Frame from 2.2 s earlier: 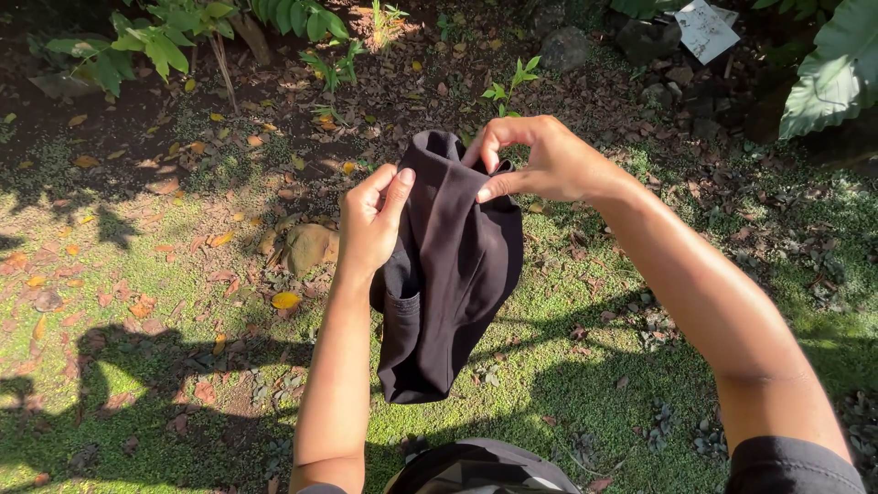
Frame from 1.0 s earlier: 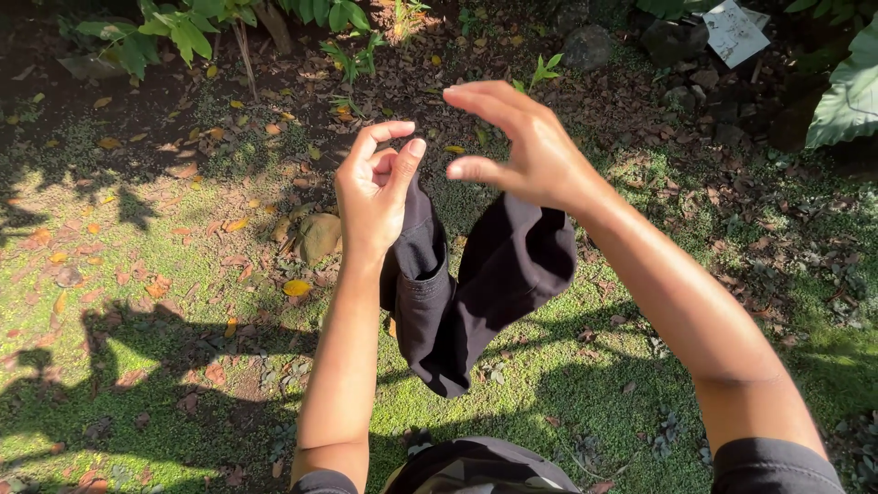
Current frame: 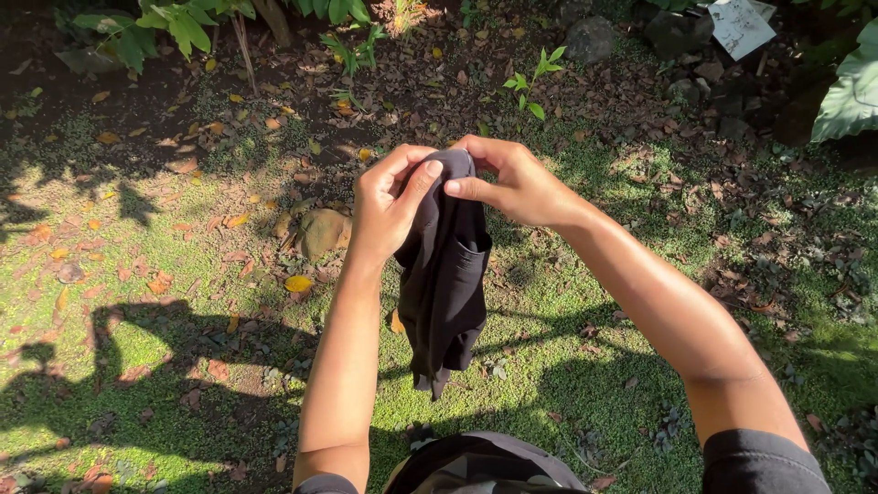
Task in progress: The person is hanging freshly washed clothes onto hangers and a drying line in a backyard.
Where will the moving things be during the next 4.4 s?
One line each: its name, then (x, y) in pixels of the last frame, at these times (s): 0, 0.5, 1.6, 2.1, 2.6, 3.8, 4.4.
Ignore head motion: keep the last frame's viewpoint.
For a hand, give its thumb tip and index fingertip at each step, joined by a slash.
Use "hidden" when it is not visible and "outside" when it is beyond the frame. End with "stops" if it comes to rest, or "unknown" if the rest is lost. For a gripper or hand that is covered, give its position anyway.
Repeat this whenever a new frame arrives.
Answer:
black shorts: (444, 268) (504, 235) (495, 238) (523, 222) (595, 182) (667, 210) (744, 246)
left hand: (438, 166)/(444, 157) (445, 241)/(437, 219) (382, 189)/(380, 166) (414, 176)/(400, 154) (465, 105)/(464, 66) (583, 46)/(565, 25) (651, 61)/(677, 25)
right hand: (448, 190)/(440, 167) (553, 95)/(545, 81) (647, 195)/(658, 164) (719, 137)/(762, 112) outside outside outside

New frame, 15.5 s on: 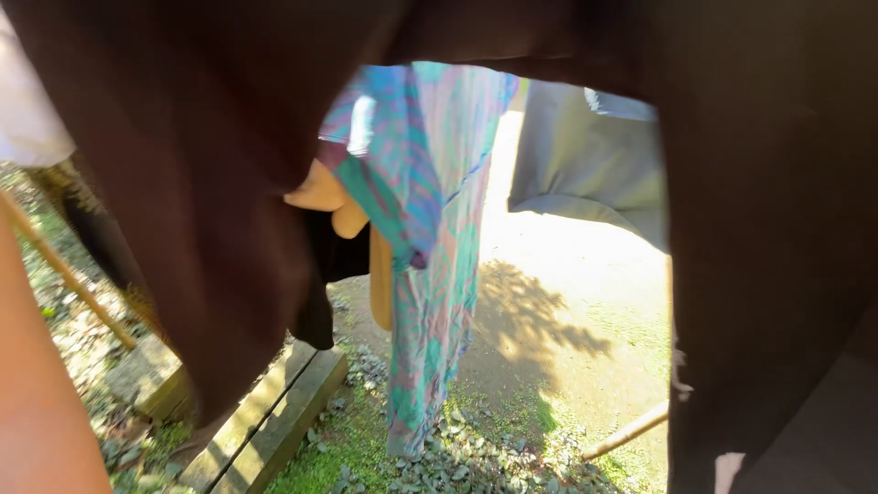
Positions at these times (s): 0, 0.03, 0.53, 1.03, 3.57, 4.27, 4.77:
black shorts: (480, 34) (481, 34) (503, 21) (533, 4) stops

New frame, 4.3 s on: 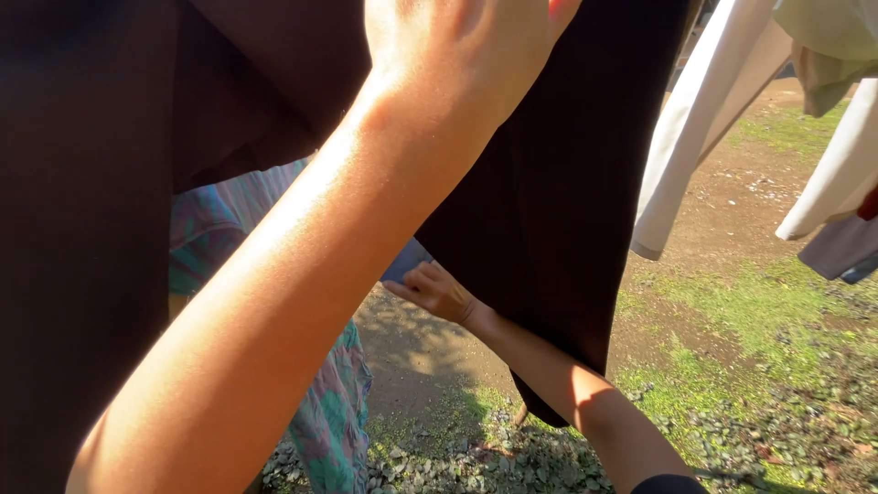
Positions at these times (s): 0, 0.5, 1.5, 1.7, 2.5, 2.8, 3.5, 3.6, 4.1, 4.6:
right hand: (409, 286)/(386, 282) outside/(431, 380) unknown

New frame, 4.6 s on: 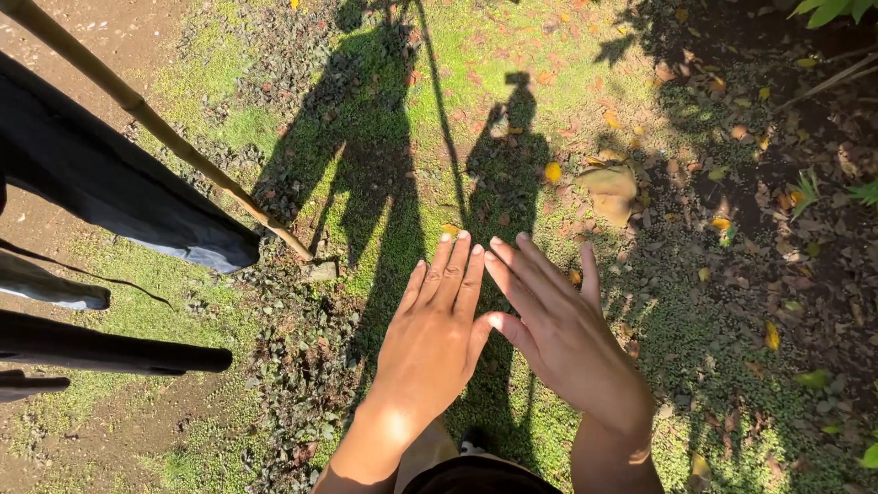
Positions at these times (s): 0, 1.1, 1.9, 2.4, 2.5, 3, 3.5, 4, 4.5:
left hand: (495, 314)/(474, 249) (381, 41)/(369, 3) outside outside outside outside outside outside outside
right hand: (493, 316)/(489, 252) (396, 61)/(387, 16) outside outside outside outside outside outside outside

